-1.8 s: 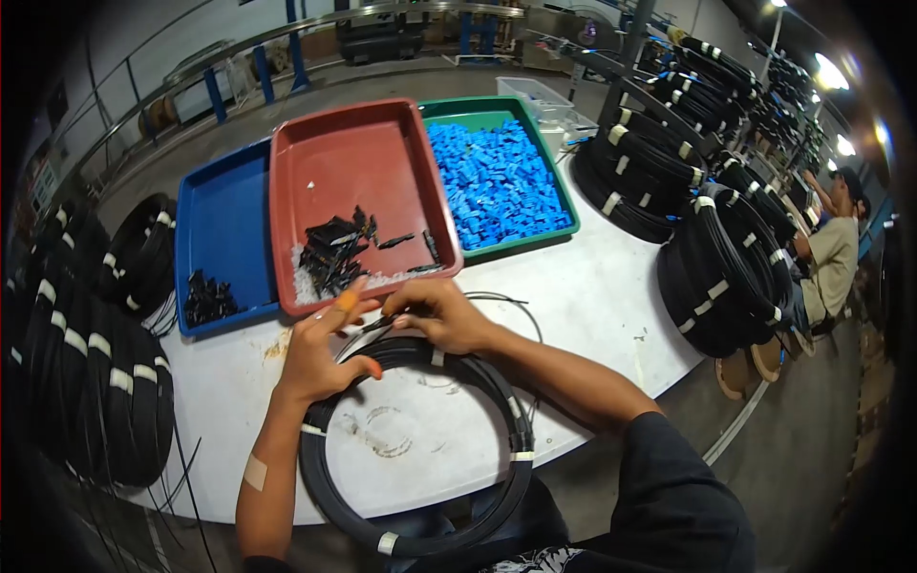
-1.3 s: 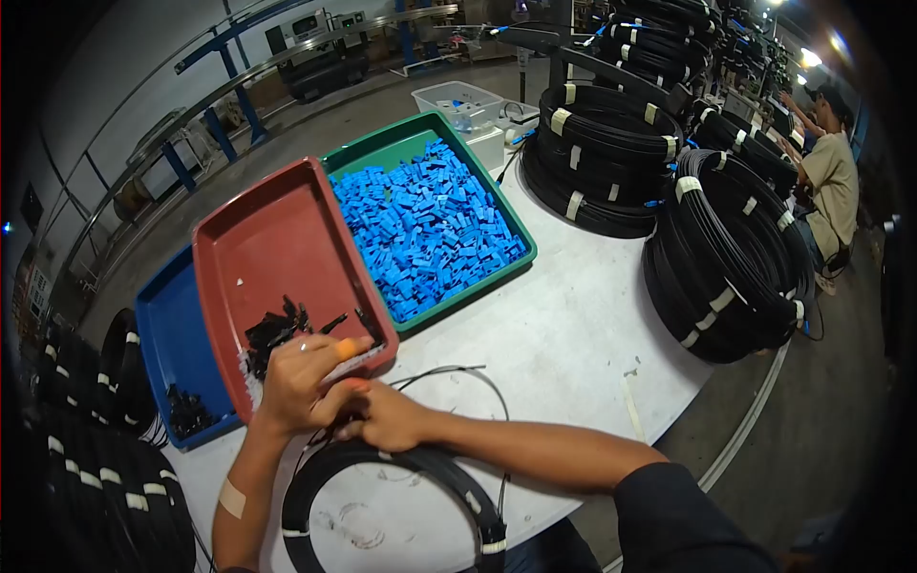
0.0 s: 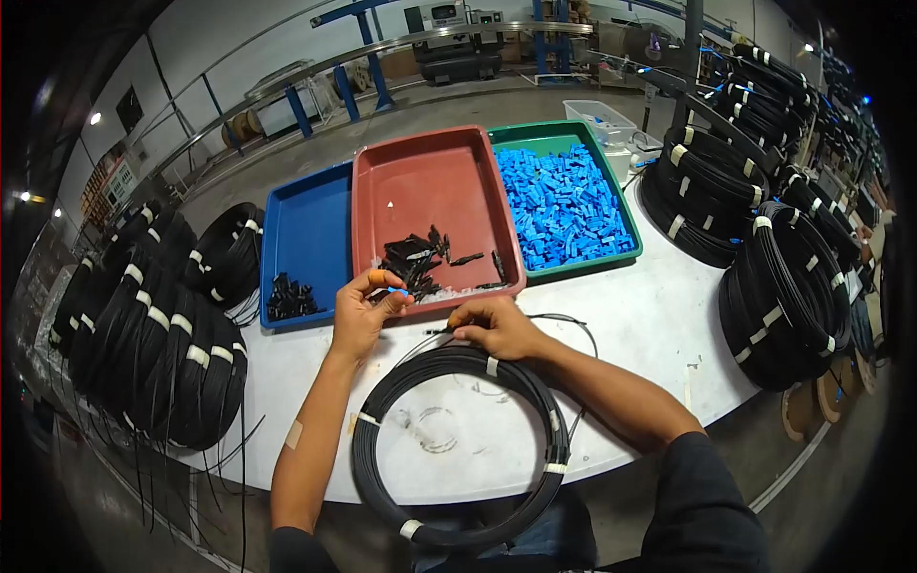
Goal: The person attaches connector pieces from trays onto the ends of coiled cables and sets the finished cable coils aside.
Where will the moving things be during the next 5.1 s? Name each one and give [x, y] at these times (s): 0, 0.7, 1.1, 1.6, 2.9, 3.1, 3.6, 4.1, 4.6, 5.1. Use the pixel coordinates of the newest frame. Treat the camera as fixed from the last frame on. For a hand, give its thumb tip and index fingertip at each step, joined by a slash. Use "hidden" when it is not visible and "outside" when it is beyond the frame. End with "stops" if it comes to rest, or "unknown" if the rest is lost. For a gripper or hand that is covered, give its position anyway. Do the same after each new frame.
blue connector housing: [398, 292] [414, 328] [417, 332] [417, 334] [419, 338] [413, 337] [412, 336] [418, 342] [419, 344] [422, 354]
left hand: [405, 289]/[399, 281] [426, 337]/[409, 324] [427, 340]/[410, 329] [427, 342]/[412, 330] [422, 347]/[410, 318] [416, 347]/[404, 317] [415, 343]/[401, 316] [421, 348]/[410, 316] [423, 349]/[417, 321] [432, 360]/[413, 319]
right hand: [455, 336]/[450, 329] [474, 339]/[442, 327] [477, 343]/[441, 331] [470, 346]/[440, 327] [457, 330]/[463, 317] [461, 327]/[466, 314] [461, 324]/[464, 314] [456, 335]/[461, 322] [458, 334]/[458, 323] [460, 341]/[463, 335]

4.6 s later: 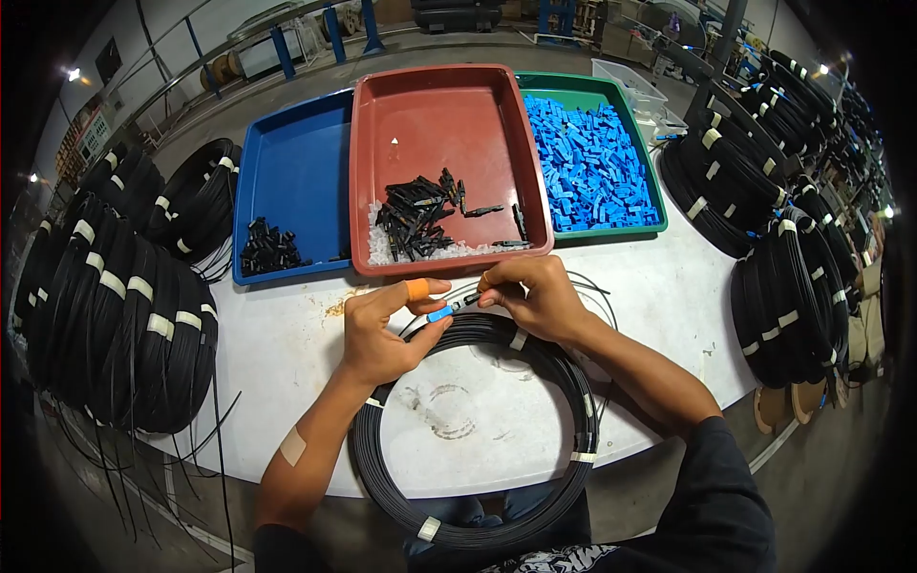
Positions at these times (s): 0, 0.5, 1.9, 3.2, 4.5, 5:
left hand: [443, 319]/[439, 285] [454, 332]/[433, 282] [457, 333]/[454, 324] [457, 338]/[456, 329] [458, 341]/[456, 336] [450, 340]/[458, 330]
right hand: [482, 301]/[484, 288] [488, 311]/[495, 305] [482, 323]/[478, 311] stops

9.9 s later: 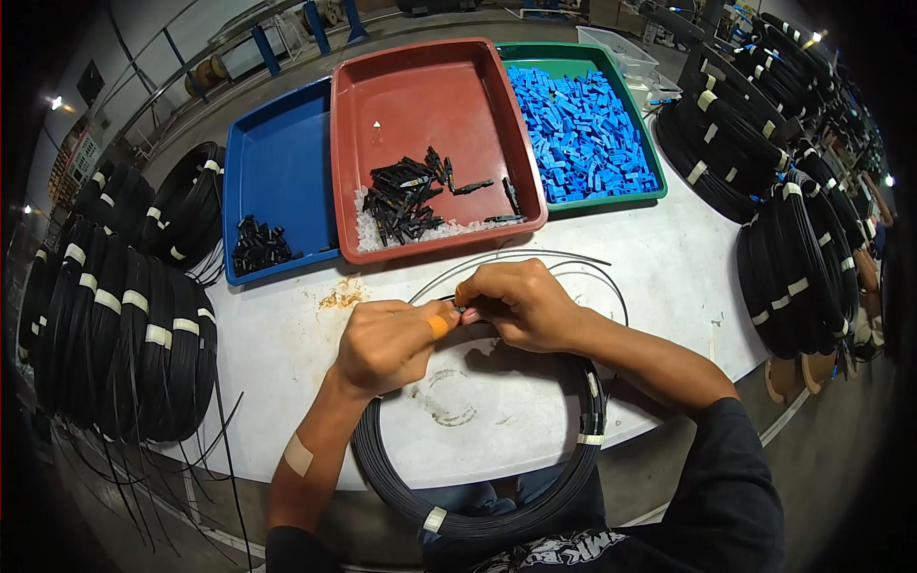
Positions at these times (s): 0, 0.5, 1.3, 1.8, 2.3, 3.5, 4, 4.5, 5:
black cable coil with white tape: [477, 420] [479, 421] [473, 421] [471, 423] [477, 416] [496, 542] [506, 512] [502, 488] [527, 437]
blue connector housing: hidden hidden hidden hidden [453, 315] hidden [652, 517] [620, 560] [640, 505]
left hand: [440, 323]/[450, 316] [443, 322]/[455, 317] [444, 320]/[441, 311] [454, 337]/[455, 331] [335, 407]/[275, 364] outside [471, 566]/outside [478, 526]/[513, 568] [532, 516]/[589, 531]
right hand: [471, 313]/[463, 303] [474, 316]/[465, 301] [473, 311]/[470, 298] [480, 324]/[472, 310] [469, 337]/[447, 289] [559, 445]/[622, 401] [633, 453]/[612, 425] [690, 504]/[653, 396] [695, 201]/[694, 182]

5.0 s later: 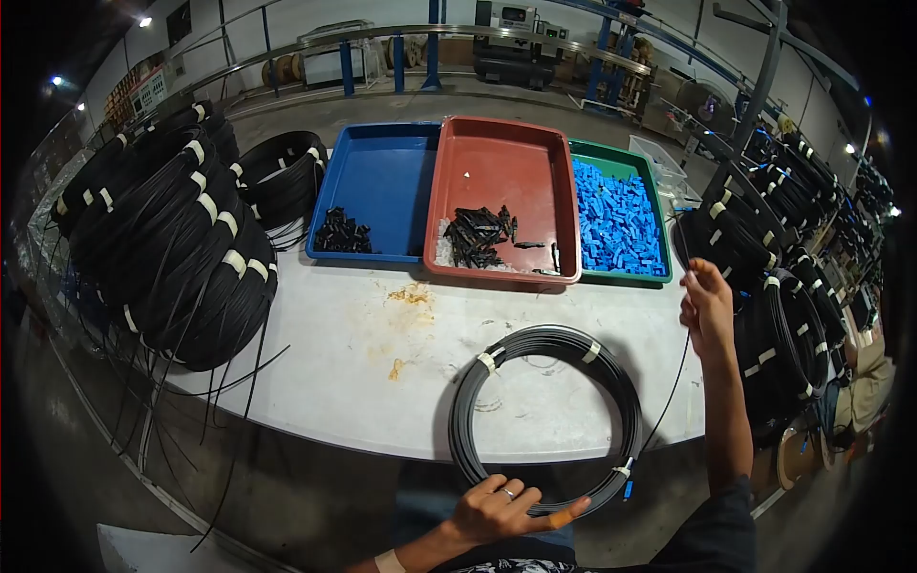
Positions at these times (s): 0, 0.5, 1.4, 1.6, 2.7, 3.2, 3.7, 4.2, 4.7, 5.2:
black cable coil with white tape: [545, 421] [542, 405] [521, 376] [517, 376] [522, 383] [519, 376] [534, 392] [547, 420] [546, 405] [547, 395]
blue connector housing: [628, 488] hidden hidden hidden hidden hidden hidden [650, 449] [647, 426] [642, 413]
small black connector boot: hidden hidden hidden hidden hidden [372, 246] [375, 205] [496, 269] [513, 292] [513, 297]
left hand: [537, 491]/[589, 497] [436, 423]/[456, 384] [360, 236]/[363, 227] [359, 233]/[364, 223] [375, 246]/[385, 236] [369, 247]/[382, 248] [392, 209]/[396, 202] [493, 273]/[493, 265] [507, 298]/[507, 285] [505, 303]/[506, 291]
right hand: [686, 275]/[688, 263] [519, 289]/[520, 289] [494, 312]/[495, 308] [494, 314]/[495, 310] [493, 317]/[494, 313] [493, 318]/[494, 314] [494, 314]/[496, 307] [549, 281]/[552, 278] [544, 300]/[545, 296] [544, 301]/[547, 298]

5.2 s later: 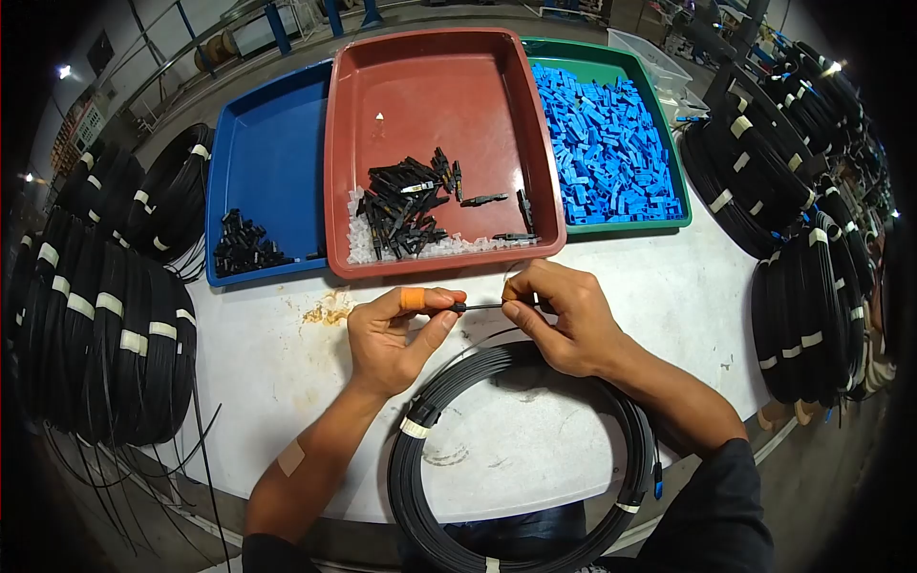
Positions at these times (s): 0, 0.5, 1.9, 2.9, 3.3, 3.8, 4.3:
black cable coil with white tape: [521, 461] [521, 464] [531, 474] [529, 448] [532, 456] [528, 480] [529, 468]
blue connector housing: [658, 488] [660, 491] [671, 500] [671, 470] [675, 486] [670, 501] [672, 499]
left hand: [448, 318]/[447, 299] [446, 317]/[443, 299] [427, 299]/[428, 280] [457, 170]/[450, 155] [447, 179]/[454, 165] [447, 193]/[452, 172] [449, 199]/[462, 173]
right hand: [509, 308]/[513, 302] [509, 311]/[512, 303] [499, 326]/[496, 315] [496, 339]/[487, 323] stops

